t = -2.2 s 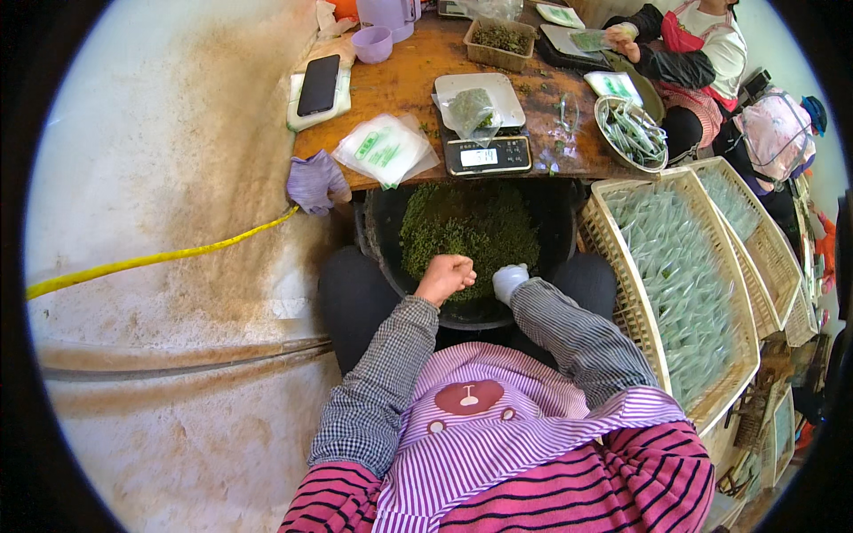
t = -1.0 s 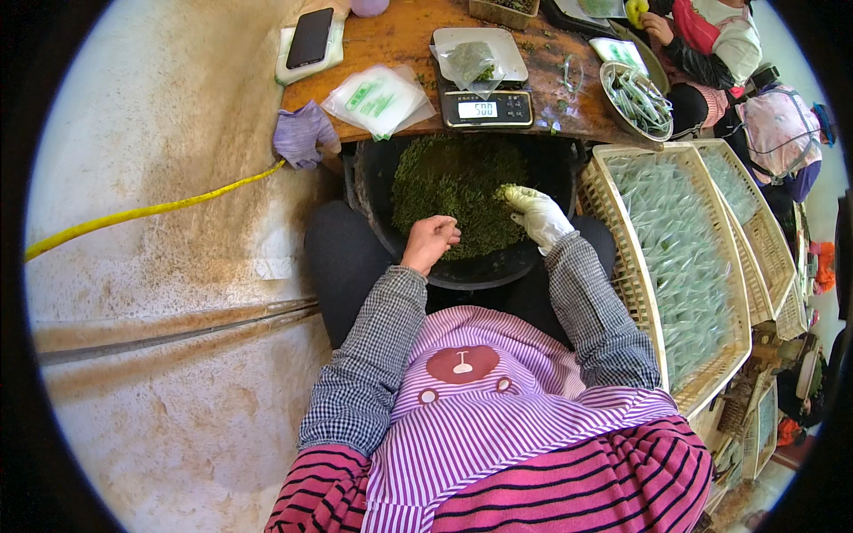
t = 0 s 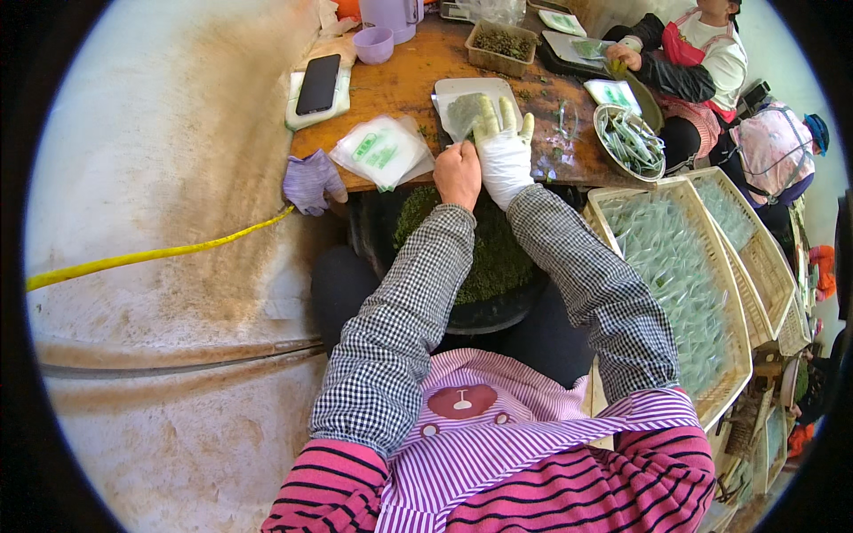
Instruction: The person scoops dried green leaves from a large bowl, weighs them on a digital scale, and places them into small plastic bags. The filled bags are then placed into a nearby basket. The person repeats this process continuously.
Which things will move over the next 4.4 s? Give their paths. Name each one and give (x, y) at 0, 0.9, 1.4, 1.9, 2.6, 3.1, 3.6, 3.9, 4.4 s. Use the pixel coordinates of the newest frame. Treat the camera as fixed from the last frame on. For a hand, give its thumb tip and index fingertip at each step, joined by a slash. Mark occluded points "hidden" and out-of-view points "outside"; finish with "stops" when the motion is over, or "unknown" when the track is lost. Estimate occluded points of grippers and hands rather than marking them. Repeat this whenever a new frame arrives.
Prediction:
small clear plastic bag of green leaves: (467, 115) (471, 119) (471, 119) (471, 119) (471, 119) (471, 119) (471, 119) (469, 115) (491, 220)
left hand: (467, 143)/(469, 158) (516, 325)/(506, 330) (487, 319)/(488, 317) (460, 300)/(463, 298) (491, 251)/(495, 245) (468, 259)/(466, 247) (488, 212)/(489, 218) (459, 235)/(454, 208) (477, 218)/(481, 208)
right hand: (485, 142)/(483, 123) (488, 243)/(468, 235) (488, 286)/(490, 284) (492, 281)/(497, 279) (497, 241)/(499, 238) (504, 163)/(500, 157) (498, 177)/(497, 172) (486, 134)/(482, 122) (530, 223)/(511, 205)

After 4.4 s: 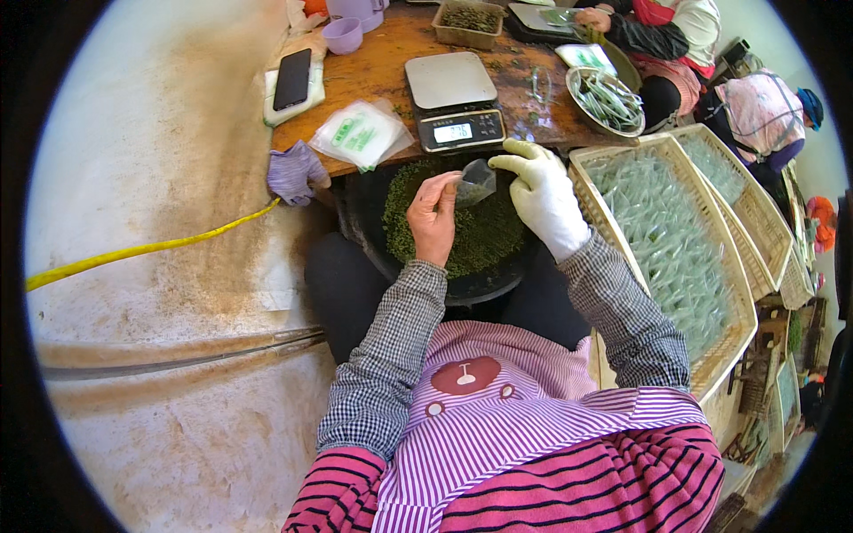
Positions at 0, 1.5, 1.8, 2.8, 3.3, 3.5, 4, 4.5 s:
small clear plastic bag of green leaves: (473, 184) (729, 343) hidden hidden hidden hidden hidden hidden
small clear plastic bag with green print: hidden hidden hidden hidden (350, 130) (354, 126) (439, 243) (391, 253)
left hand: (460, 184)/(462, 174) (687, 297)/(693, 290) (646, 295)/(648, 291) (591, 269)/(597, 267) (384, 141)/(373, 141) (378, 136)/(370, 140) (460, 258)/(449, 247) (367, 243)/(363, 247)
right hand: (512, 184)/(491, 168) (732, 341)/(742, 327) (688, 352)/(685, 351) (680, 338)/(683, 342) (655, 252)/(666, 233) (549, 211)/(547, 190) (458, 238)/(460, 241) (416, 267)/(428, 242)

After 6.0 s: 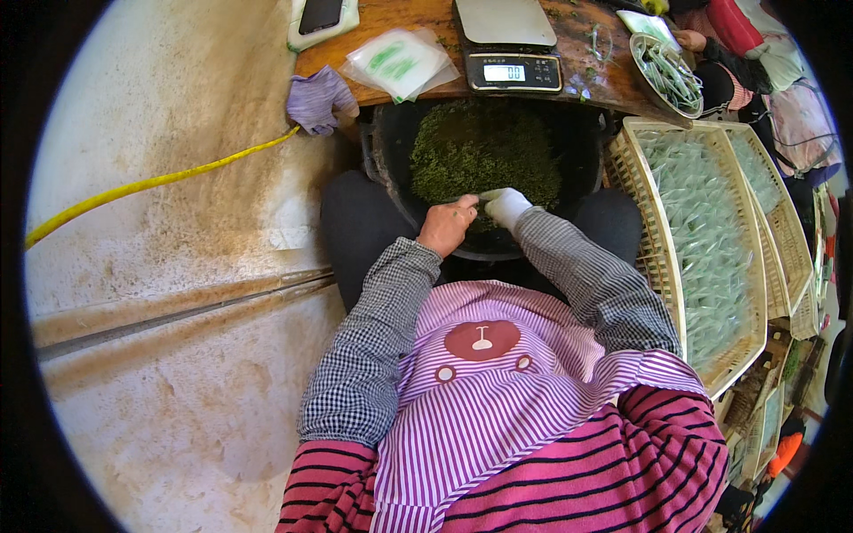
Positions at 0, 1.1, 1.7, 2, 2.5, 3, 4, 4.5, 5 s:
small clear plastic bag with green print: (480, 217) (480, 212) (480, 204) (476, 192) (475, 206) (478, 205) (505, 31) stops
left hand: (463, 213)/(469, 213) (462, 203)/(464, 205) (463, 209)/(464, 209) (464, 205)/(463, 205) (455, 213)/(459, 210) (463, 212)/(465, 209) (482, 176)/(480, 166) (504, 72)/(506, 74) (506, 60)/(515, 72)
right hand: (479, 209)/(477, 198) (483, 169)/(474, 152) (506, 187)/(505, 174) (460, 229)/(460, 216) (491, 198)/(480, 171) (480, 193)/(479, 177) (515, 182)/(515, 155) (523, 80)/(536, 67) (526, 141)/(529, 130)

